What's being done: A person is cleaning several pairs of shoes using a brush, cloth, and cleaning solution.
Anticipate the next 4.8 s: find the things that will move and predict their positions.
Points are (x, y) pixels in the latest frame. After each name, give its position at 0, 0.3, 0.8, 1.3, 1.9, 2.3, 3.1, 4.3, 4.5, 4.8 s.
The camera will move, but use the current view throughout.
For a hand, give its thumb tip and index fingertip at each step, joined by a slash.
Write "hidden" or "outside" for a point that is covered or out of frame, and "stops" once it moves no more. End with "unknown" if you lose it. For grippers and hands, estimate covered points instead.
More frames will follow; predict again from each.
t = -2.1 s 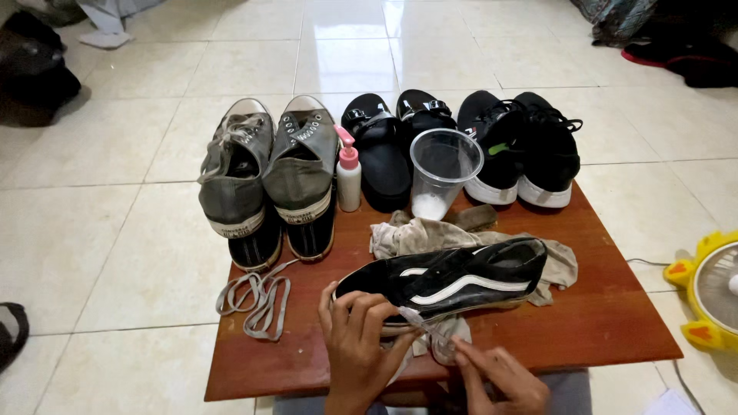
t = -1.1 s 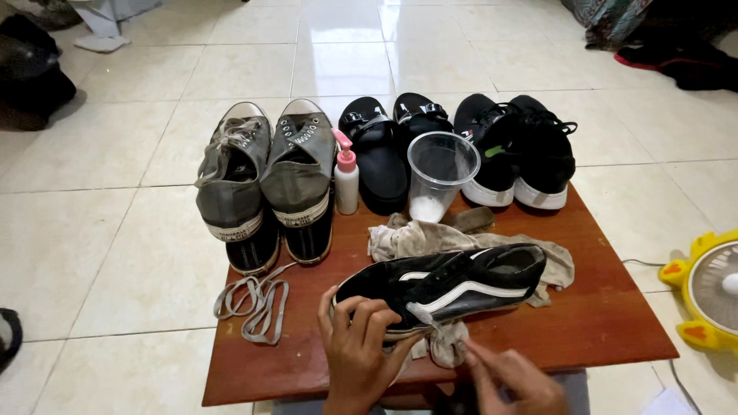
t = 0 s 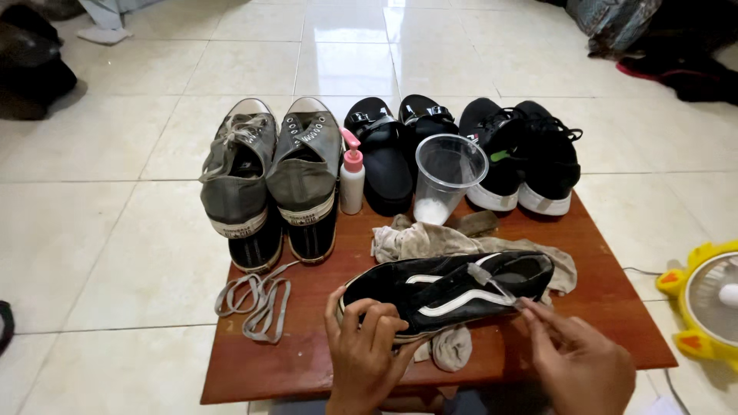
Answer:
clear toothbrush: (496, 285) (445, 313) (483, 289) (491, 291) (442, 317) (455, 312) (457, 306) (481, 297) (426, 331) (470, 321)
right hand: (519, 314)/(528, 294) (479, 341)/(476, 315) (507, 324)/(506, 299) (511, 321)/(521, 299) (481, 340)/(482, 316) (486, 341)/(484, 316) (490, 333)/(488, 310) (506, 327)/(506, 310) (465, 357)/(453, 331) (500, 351)/(501, 321)

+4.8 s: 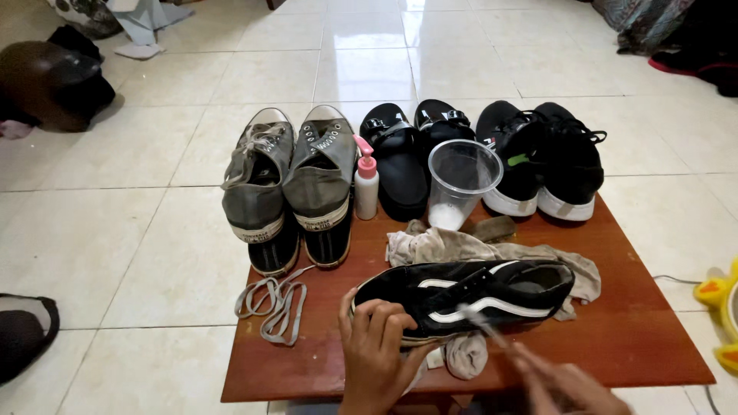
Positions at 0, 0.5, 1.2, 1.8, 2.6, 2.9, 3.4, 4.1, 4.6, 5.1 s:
clear toothbrush: (487, 327) (476, 330) (484, 317) (493, 312) (506, 320) (454, 339) (463, 335) (453, 338) (448, 344) (436, 328)
left hand: (441, 337)/(410, 330) (440, 337)/(409, 330) (439, 337)/(407, 331) (439, 334)/(410, 327) (437, 337)/(407, 329) (441, 339)/(402, 315) (439, 346)/(388, 287) (441, 339)/(395, 288) stops
right hand: (518, 359)/(519, 328) (510, 357)/(512, 332) (508, 350)/(511, 324) (522, 338)/(526, 319) (527, 345)/(533, 323) (490, 357)/(490, 338) (497, 356)/(495, 337) (487, 353)/(486, 333) (480, 365)/(476, 342) (474, 347)/(472, 328)

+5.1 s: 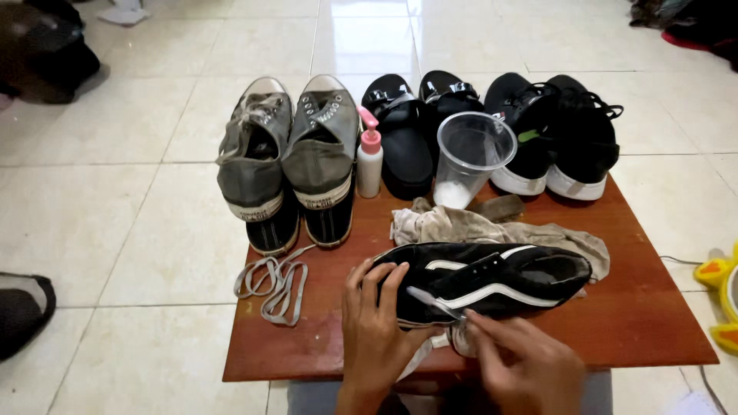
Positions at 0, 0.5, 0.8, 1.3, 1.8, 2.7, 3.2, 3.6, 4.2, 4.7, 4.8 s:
clear toothbrush: (442, 307) (450, 294) (505, 293) (503, 282) (501, 299) (505, 306) (492, 288) (477, 307) (495, 313) (470, 294) (480, 292)
left hand: (447, 322)/(405, 267) (446, 324)/(410, 267) (446, 320)/(414, 269) (429, 283)/(457, 269) (456, 289)/(469, 291) (472, 288)/(471, 286) (466, 258)/(474, 253) (478, 261)/(479, 257) (453, 275)/(475, 248) (452, 260)/(450, 249) (456, 256)/(456, 236)
right hand: (480, 326)/(478, 307) (486, 313)/(486, 296) (536, 318)/(540, 302) (537, 311)/(551, 281) (500, 318)/(524, 310) (521, 331)/(521, 305) (513, 317)/(510, 301) (505, 315)/(504, 303) (485, 284)/(482, 268) (489, 298)/(498, 308) (495, 300)/(502, 310)

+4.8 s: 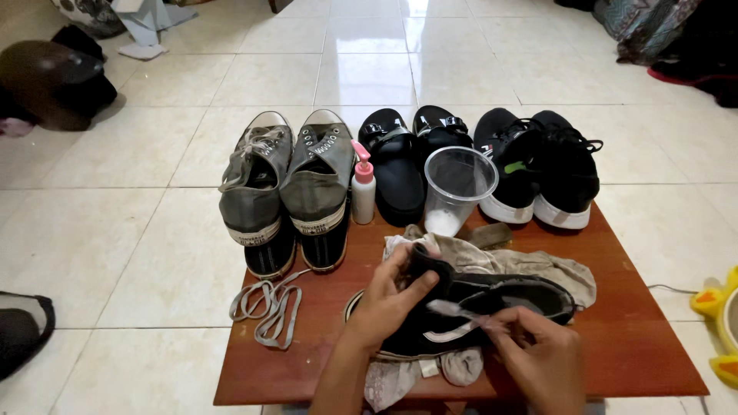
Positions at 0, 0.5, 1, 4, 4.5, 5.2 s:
clear toothbrush: (466, 315) (477, 280) (526, 337) (472, 172) (497, 198) (502, 319)
left hand: (440, 278)/(440, 260) (454, 327)/(461, 331) (435, 324)/(469, 312) (469, 378)/(480, 342) (454, 336)/(472, 325) (494, 346)/(483, 328)
right hand: (480, 323)/(487, 333) (457, 301)/(465, 304) (485, 339)/(490, 355) (498, 179)/(492, 174) (536, 227)/(526, 214) (556, 332)/(531, 306)

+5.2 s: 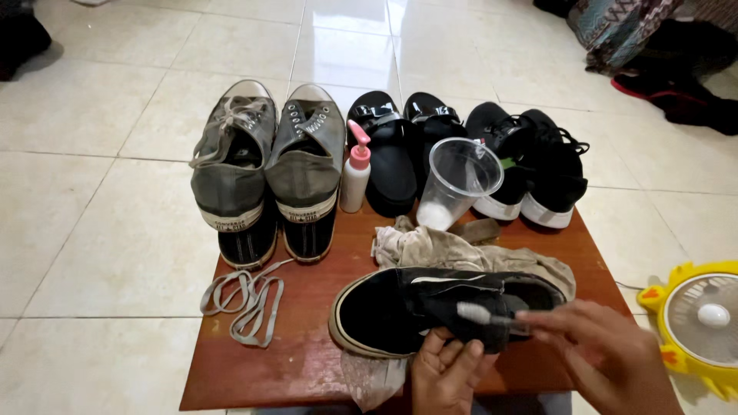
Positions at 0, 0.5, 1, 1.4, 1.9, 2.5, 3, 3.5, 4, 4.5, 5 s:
clear toothbrush: (494, 319) (478, 328) (496, 338) (487, 339) (509, 318) (485, 348) (515, 340) (480, 324) (465, 328) (462, 326) (488, 330)
left hand: (479, 344)/(467, 325) (482, 340)/(481, 322) (483, 346)/(480, 338) (476, 352)/(469, 343) (467, 355)/(460, 326) (470, 356)/(465, 326) (469, 354)/(462, 327) (471, 354)/(461, 327) stops
right hand: (546, 334)/(524, 307) (549, 350)/(504, 322) (566, 361)/(527, 332) (554, 360)/(523, 330) (566, 356)/(537, 320) (554, 370)/(524, 331) (558, 375)/(532, 348) (546, 364)/(510, 324) (529, 365)/(496, 320) (514, 358)/(487, 316) (549, 370)/(516, 323)

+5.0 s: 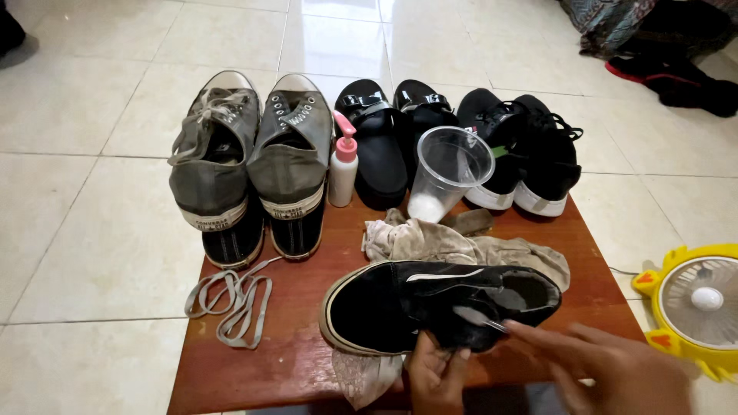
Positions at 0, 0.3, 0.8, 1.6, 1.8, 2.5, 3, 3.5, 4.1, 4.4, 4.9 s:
clear toothbrush: (483, 320) (459, 307) (461, 304) (453, 313) (462, 316) (492, 325) (483, 342) (457, 324) (454, 338) (409, 312) (434, 328)
left hand: (470, 348)/(457, 317) (465, 346)/(449, 311) (464, 345)/(454, 316) (463, 346)/(450, 315) (461, 348)/(444, 309) (462, 347)/(454, 319) (462, 348)/(453, 319) (462, 346)/(453, 317) (468, 343)/(459, 321) (460, 343)/(455, 316) (467, 345)/(449, 313)
right hand: (545, 359)/(511, 313) (513, 346)/(479, 307) (512, 337)/(486, 304) (508, 348)/(475, 310) (468, 333)/(446, 300) (554, 366)/(520, 319) (540, 372)/(513, 332) (505, 353)/(480, 313) (509, 368)/(481, 322) (456, 345)/(436, 312) (489, 360)/(467, 325)

